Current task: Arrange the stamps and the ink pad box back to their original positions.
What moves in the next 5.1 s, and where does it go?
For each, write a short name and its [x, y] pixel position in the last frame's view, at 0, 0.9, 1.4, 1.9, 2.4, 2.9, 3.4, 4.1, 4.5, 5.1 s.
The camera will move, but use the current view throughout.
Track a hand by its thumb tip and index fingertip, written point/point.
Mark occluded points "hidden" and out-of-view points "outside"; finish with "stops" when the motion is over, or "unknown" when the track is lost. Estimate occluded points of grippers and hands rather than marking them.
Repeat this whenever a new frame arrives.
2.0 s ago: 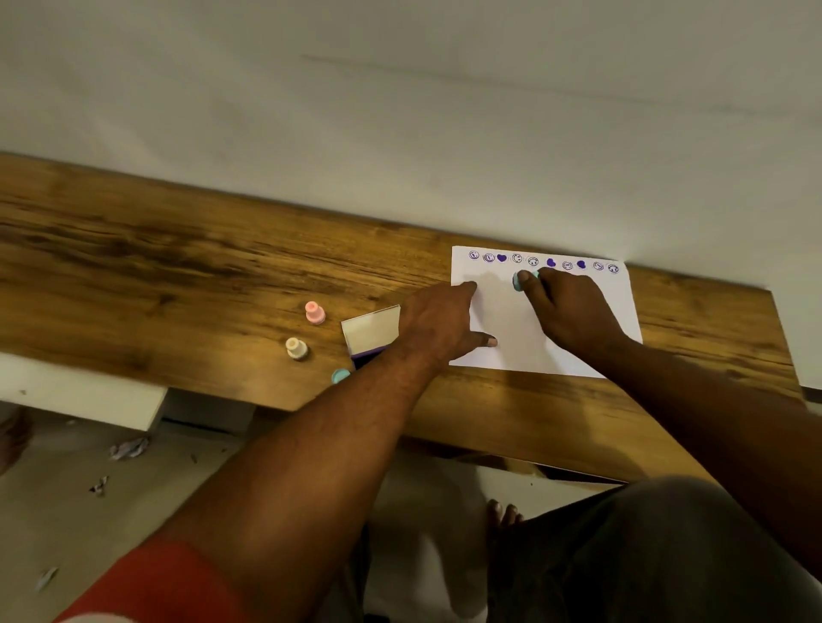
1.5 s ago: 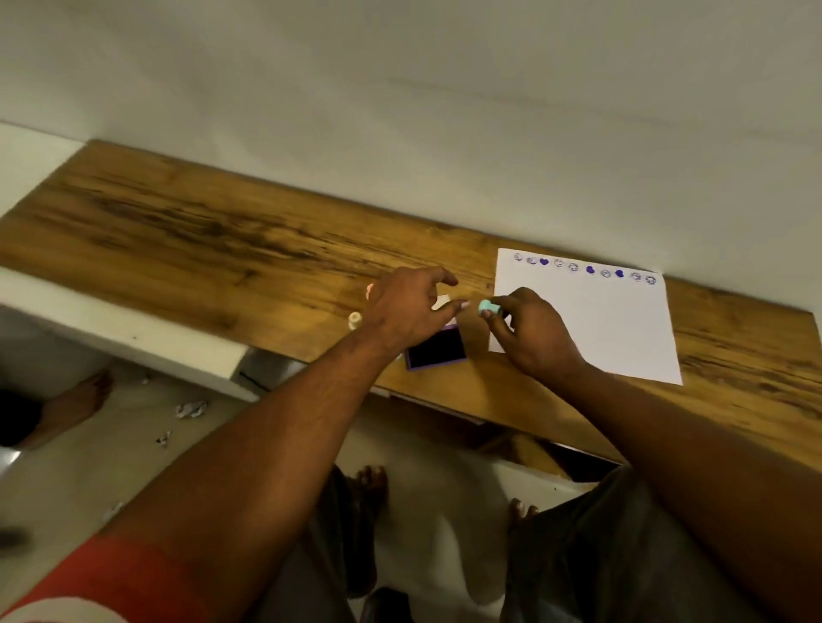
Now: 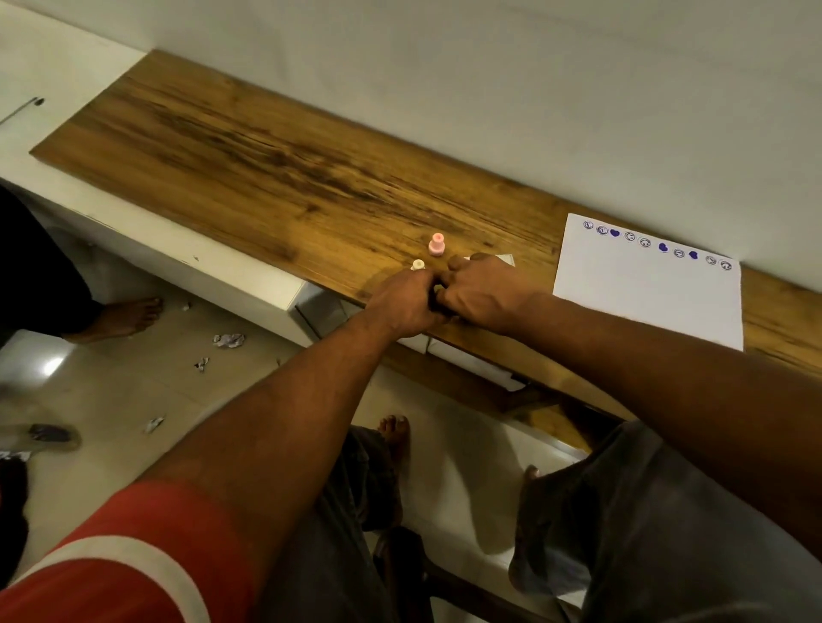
purple ink pad box with white lid: [503, 262] [494, 299] [497, 302] [494, 306] [491, 307] [490, 311] [492, 307] stops
left hand: [450, 312]/[442, 286] [482, 323]/[462, 273] [481, 317]/[456, 272] [483, 317]/[455, 276] [485, 321]/[457, 274] [483, 321]/[464, 273] [483, 320]/[462, 276] [485, 320]/[462, 276] [485, 317]/[461, 275] [490, 297]/[458, 236]
right hand: [449, 301]/[445, 295] [482, 281]/[473, 244] [500, 291]/[493, 274] [493, 329]/[482, 293] [490, 333]/[476, 295] [485, 336]/[475, 295] [511, 290]/[522, 282] [515, 291]/[524, 296] [515, 287]/[524, 292] [480, 300]/[518, 266]

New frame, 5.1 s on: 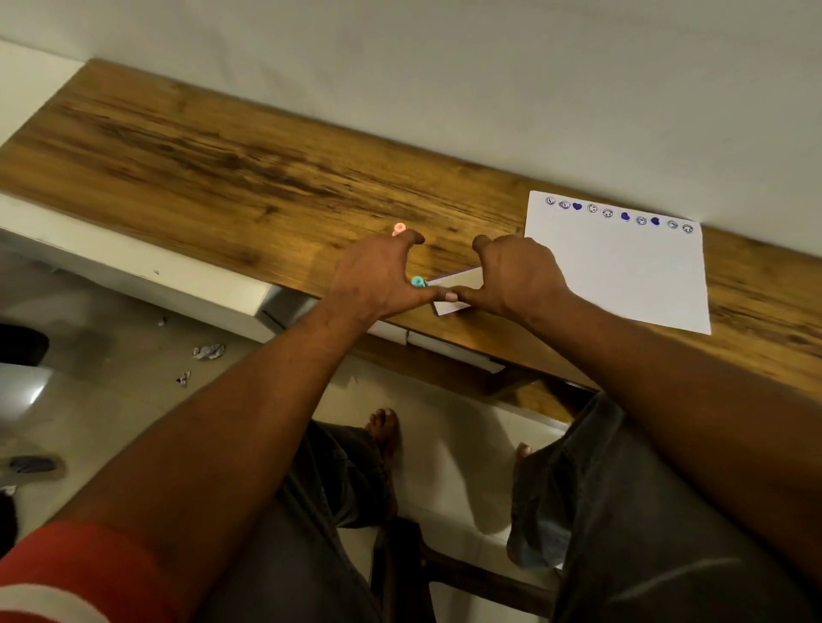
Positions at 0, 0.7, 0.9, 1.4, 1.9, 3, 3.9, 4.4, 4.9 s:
purple ink pad box with white lid: [457, 289] [477, 264] [473, 258] [482, 219] [499, 192] [504, 191] [500, 175] stops
pink stamp: [399, 230] [399, 230] [399, 230] [399, 230] [399, 230] [399, 230] [442, 176] [466, 167] [469, 166]
pale yellow stamp: [385, 262] [385, 262] [385, 262] [385, 262] [385, 262] [385, 262] [395, 247] [413, 238] [432, 217]
left hand: [454, 285]/[419, 226] [415, 169]/[393, 171] [429, 166]/[407, 171] [438, 150]/[417, 159] [436, 155]/[420, 163] [410, 159]/[396, 169] [402, 269]/[395, 245] [422, 257]/[413, 234] [429, 232]/[424, 197]
right hand: [445, 288]/[481, 250] [467, 288]/[499, 226] [465, 281]/[484, 225] [480, 252]/[481, 207] [495, 223]/[503, 180] [497, 224]/[518, 173] [442, 177]/[448, 174] [465, 171]/[476, 165] [427, 224]/[430, 208]

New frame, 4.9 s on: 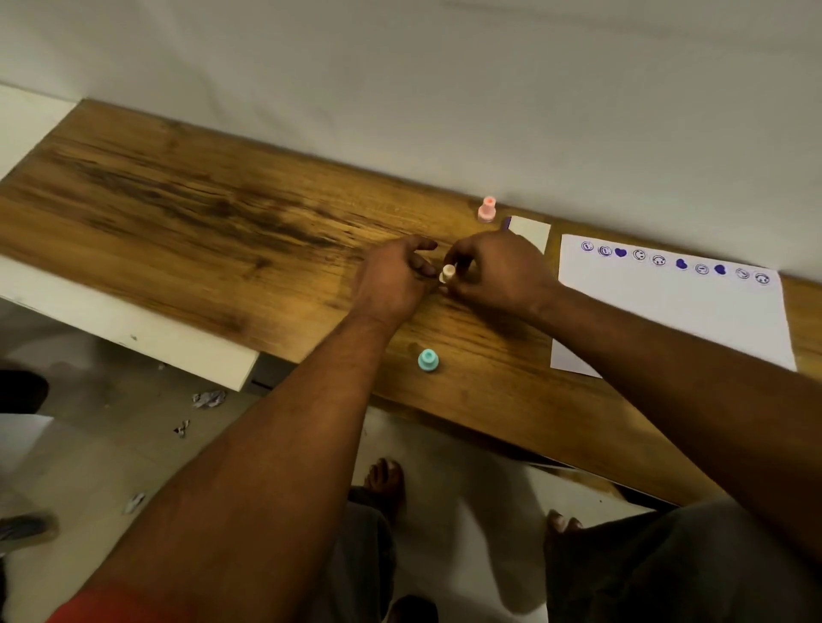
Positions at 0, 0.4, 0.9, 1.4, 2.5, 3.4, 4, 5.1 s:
blue stamp: [428, 360] [428, 360] [428, 360] [464, 261] [472, 255] stops
pale yellow stamp: [447, 274] [475, 225] stops
left hand: [443, 290]/[437, 248] [437, 292]/[429, 256] [424, 298]/[415, 263] [427, 297]/[417, 265] [478, 258]/[461, 236] [552, 291]/[534, 254] [583, 410]/[563, 357] [581, 399]/[556, 356]
right hand: [441, 283]/[444, 262] [474, 228]/[483, 219] [439, 281]/[453, 255] [456, 267]/[464, 252] [506, 278]/[531, 214] [714, 268]/[730, 252] [798, 334]/[786, 307] [798, 336]/[785, 314]

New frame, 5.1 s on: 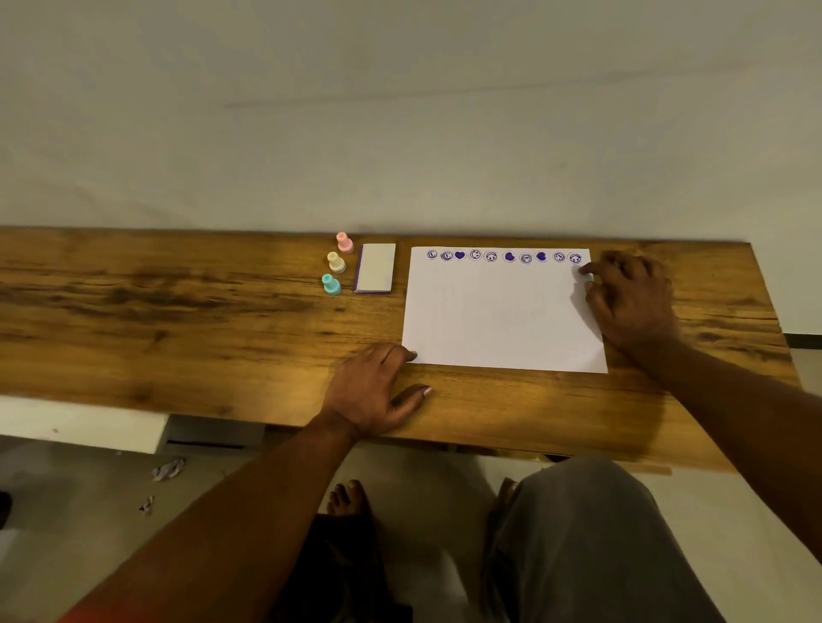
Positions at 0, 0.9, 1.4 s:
right hand: [597, 286]/[590, 270] [589, 291]/[587, 265] [598, 282]/[615, 262]

